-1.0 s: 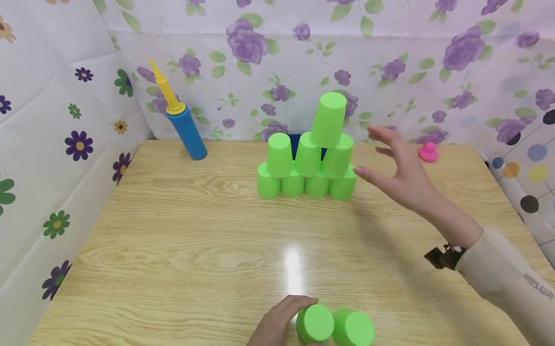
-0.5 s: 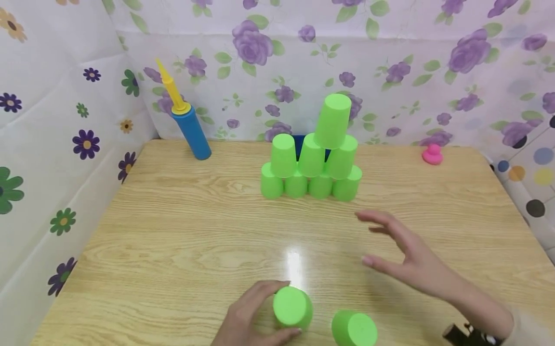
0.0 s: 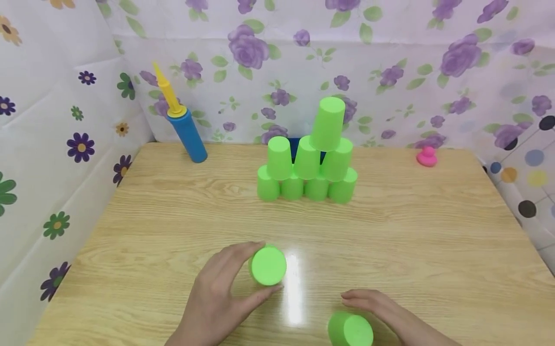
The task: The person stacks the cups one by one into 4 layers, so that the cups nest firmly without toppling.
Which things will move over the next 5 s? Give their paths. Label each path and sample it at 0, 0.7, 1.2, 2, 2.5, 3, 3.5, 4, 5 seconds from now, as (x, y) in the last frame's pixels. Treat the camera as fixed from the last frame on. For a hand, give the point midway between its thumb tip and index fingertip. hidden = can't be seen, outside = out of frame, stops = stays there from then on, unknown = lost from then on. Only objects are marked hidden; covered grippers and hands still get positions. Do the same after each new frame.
green plastic cup: (268, 266) (267, 174) (286, 122) (294, 123) stops
green plastic cup: (350, 330) (351, 331) (356, 333) (355, 332) (356, 333) (356, 332) (352, 290) (345, 158) (320, 73)
left hand: (272, 262) (266, 175) (279, 116) (291, 115) (294, 115) (294, 113) (294, 115) stops
right hand: (350, 320) (348, 332) (353, 335) (354, 333) (354, 334) (353, 333) (348, 289) (343, 159) (314, 60)

